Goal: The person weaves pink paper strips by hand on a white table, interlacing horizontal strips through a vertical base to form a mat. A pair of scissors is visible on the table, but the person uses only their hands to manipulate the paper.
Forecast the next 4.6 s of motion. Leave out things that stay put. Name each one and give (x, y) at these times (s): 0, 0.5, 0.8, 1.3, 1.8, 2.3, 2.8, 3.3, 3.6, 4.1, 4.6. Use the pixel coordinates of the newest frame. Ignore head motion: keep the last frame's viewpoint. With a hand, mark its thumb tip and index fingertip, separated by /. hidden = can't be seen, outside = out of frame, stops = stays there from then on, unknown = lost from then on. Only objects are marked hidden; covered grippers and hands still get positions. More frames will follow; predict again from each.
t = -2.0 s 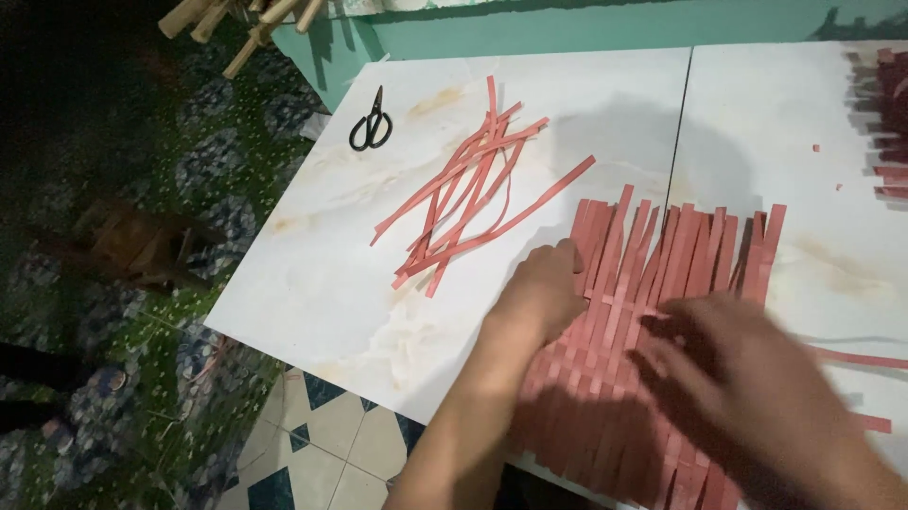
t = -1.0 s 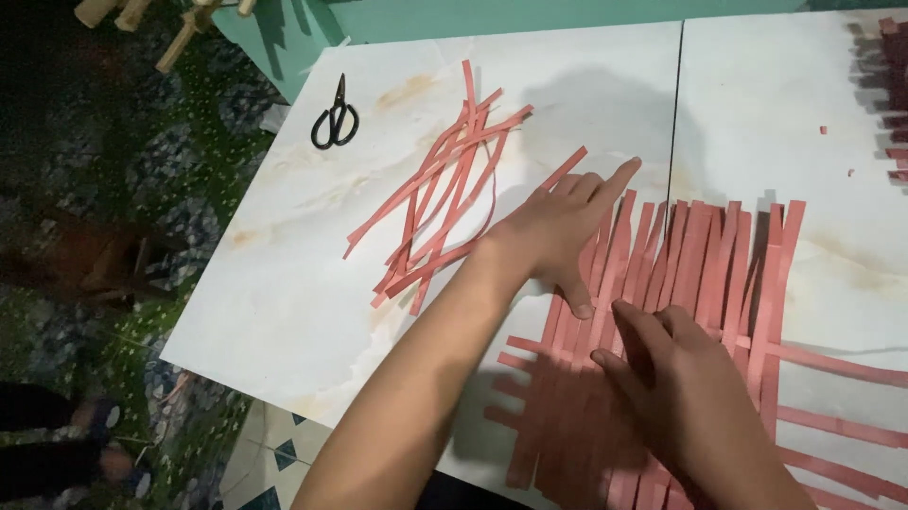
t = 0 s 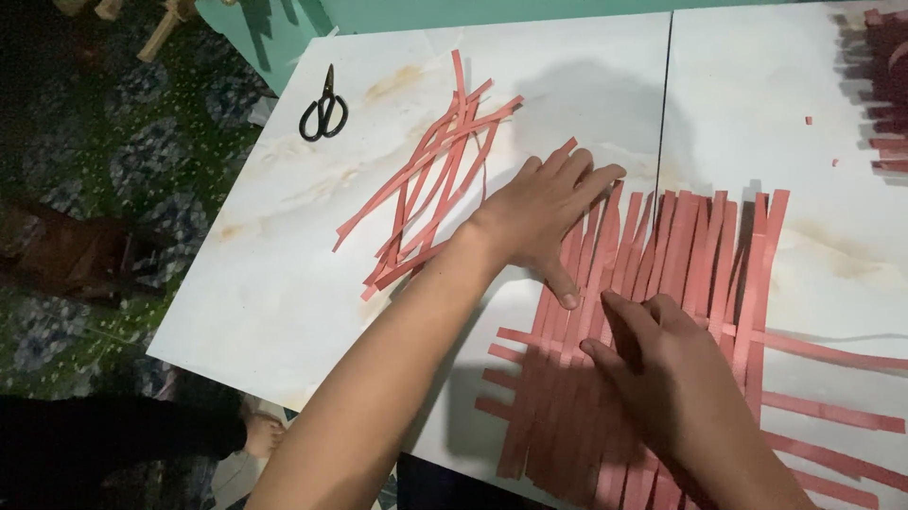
pink paper strip: (732, 330) (732, 330) (732, 330) (732, 330) (732, 330) (732, 330) (732, 330) (732, 330) (728, 327) (719, 323) (707, 318)
left hand: (566, 312)/(615, 176) (563, 310)/(573, 193) (566, 310)/(585, 196) (567, 284)/(583, 206) (548, 263)/(570, 230) (581, 252)/(579, 228) (600, 239)/(586, 213) (586, 316)/(573, 254) (583, 316)/(571, 256) (580, 316)/(569, 258) (580, 318)/(559, 255)
right hand: (592, 348)/(605, 309) (591, 348)/(605, 307) (592, 347)/(606, 305) (594, 350)/(609, 303) (594, 349)/(610, 306) (591, 349)/(608, 305) (590, 349)/(607, 306) (736, 293)/(727, 267) (838, 339)/(843, 313) (814, 333)/(801, 343) (813, 330)/(796, 316)

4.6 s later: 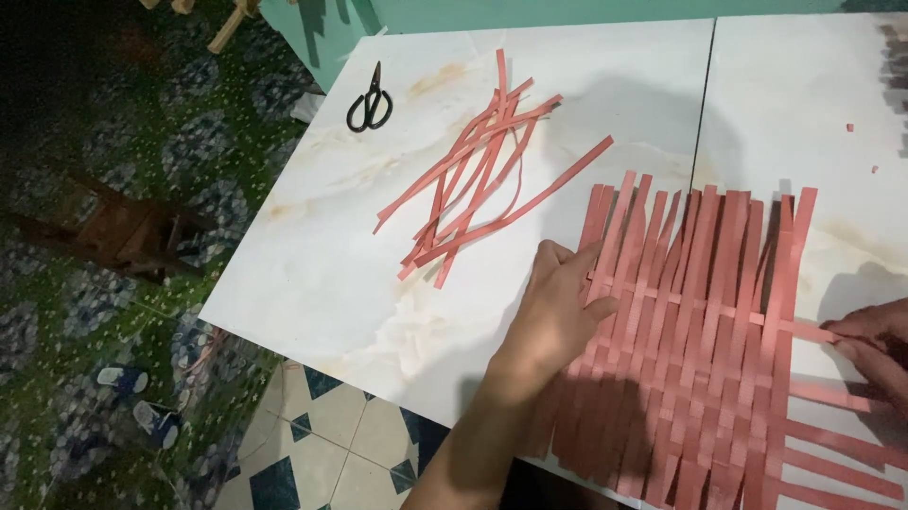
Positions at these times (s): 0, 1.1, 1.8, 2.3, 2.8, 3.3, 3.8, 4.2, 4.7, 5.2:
pink paper strip: (738, 313) (722, 310) (719, 309) (722, 313) (721, 313) (721, 315) (726, 315) (728, 316) (731, 317) (724, 325)
left hand: (613, 300)/(594, 241) (580, 284)/(568, 254) (576, 272)/(567, 265) (577, 296)/(573, 274) (593, 303)/(589, 287) (595, 302)/(590, 301) (594, 306)/(585, 289) (593, 308)/(593, 285) (618, 321)/(589, 271) (625, 356)/(578, 294)
right hand: (848, 334)/(831, 320) (842, 336)/(829, 317) (832, 338)/(821, 325) (839, 337)/(828, 326) (840, 338)/(829, 330) (846, 342)/(834, 325) (863, 343)/(848, 332) (863, 341)/(850, 335) (849, 342)/(839, 336) (808, 402)/(821, 344)

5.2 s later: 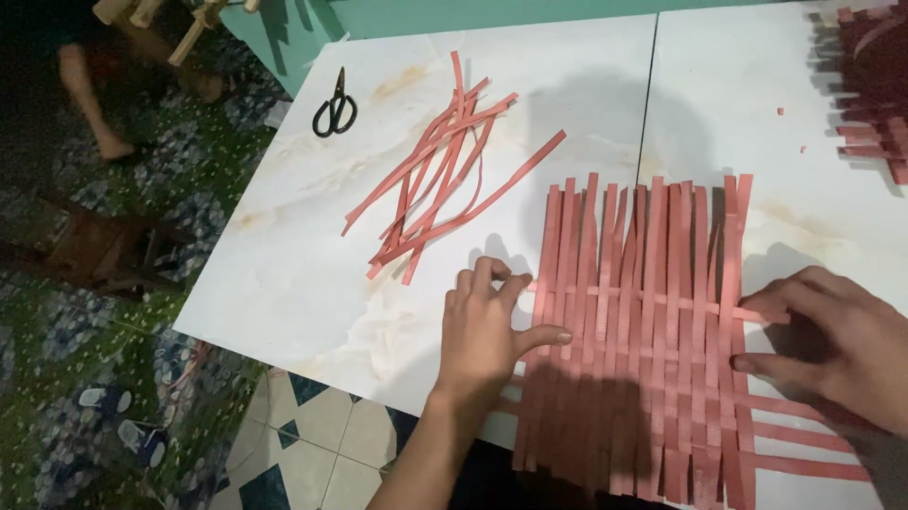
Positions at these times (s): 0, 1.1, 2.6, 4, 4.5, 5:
pink paper strip: (667, 300) (669, 312) (681, 328) (673, 328) (672, 329) (680, 318)
left hand: (571, 333)/(529, 280) (601, 371)/(520, 270) (598, 369)/(616, 303) (586, 375)/(608, 313) (562, 335)/(604, 316) (530, 371)/(520, 276)
right hand: (742, 366)/(752, 312) (775, 337)/(750, 319) (725, 429)/(748, 337) (727, 422)/(757, 336) (729, 423)/(759, 335) (705, 384)/(734, 347)

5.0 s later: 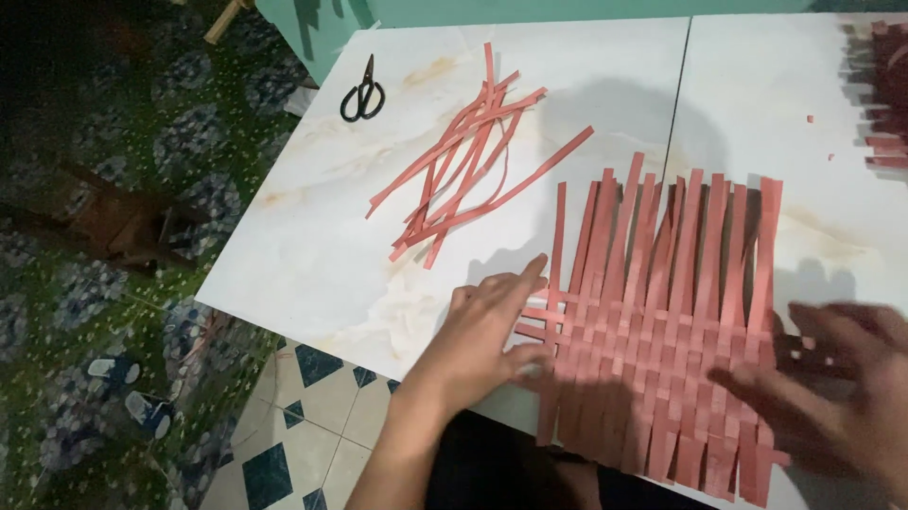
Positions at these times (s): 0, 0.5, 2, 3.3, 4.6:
left hand: (554, 353)/(546, 262) (557, 341)/(553, 257) (552, 376)/(587, 306) (655, 333)/(662, 298) (657, 340)/(663, 294)
right hand: (721, 378)/(752, 343) (604, 411)/(610, 312) (606, 384)/(615, 286) (685, 347)/(690, 297) (688, 355)/(744, 286)

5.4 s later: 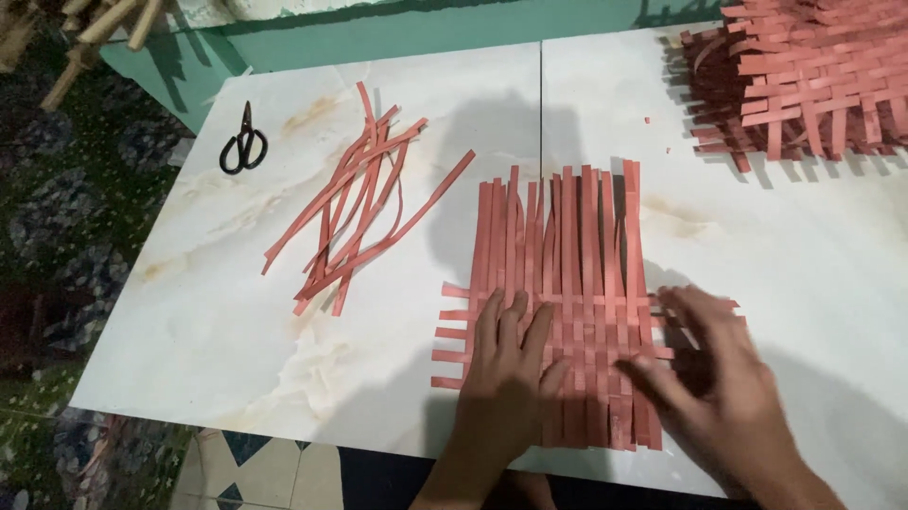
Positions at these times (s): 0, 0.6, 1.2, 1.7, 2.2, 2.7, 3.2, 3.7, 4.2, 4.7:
left hand: (568, 356)/(550, 306) (592, 376)/(555, 307) (577, 386)/(552, 312) (615, 369)/(567, 273) (603, 357)/(551, 272) (610, 374)/(548, 270) (609, 379)/(548, 264) (527, 284)/(520, 235) (534, 274)/(523, 231) (529, 267)/(526, 229)
right hand: (634, 371)/(666, 295) (655, 368)/(668, 303) (572, 367)/(594, 294) (593, 379)/(593, 306) (588, 364)/(585, 301) (521, 283)/(528, 227) (511, 271)/(524, 231) (533, 249)/(524, 230) (533, 244)/(556, 209) (546, 247)/(553, 206)

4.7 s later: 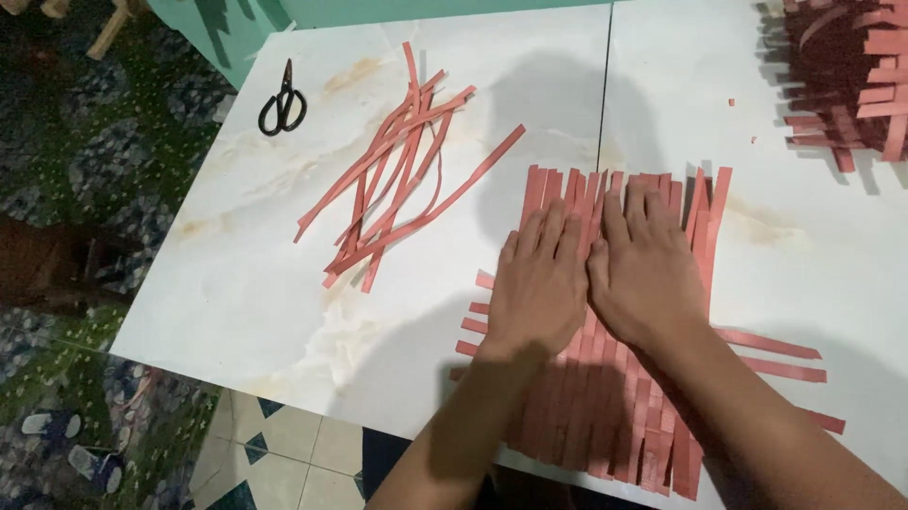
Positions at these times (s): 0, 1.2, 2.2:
left hand: (576, 262)/(577, 219) (581, 254)/(577, 212) (589, 378)/(553, 314)
right hand: (598, 242)/(610, 196) (598, 228)/(621, 188) (639, 394)/(669, 321)

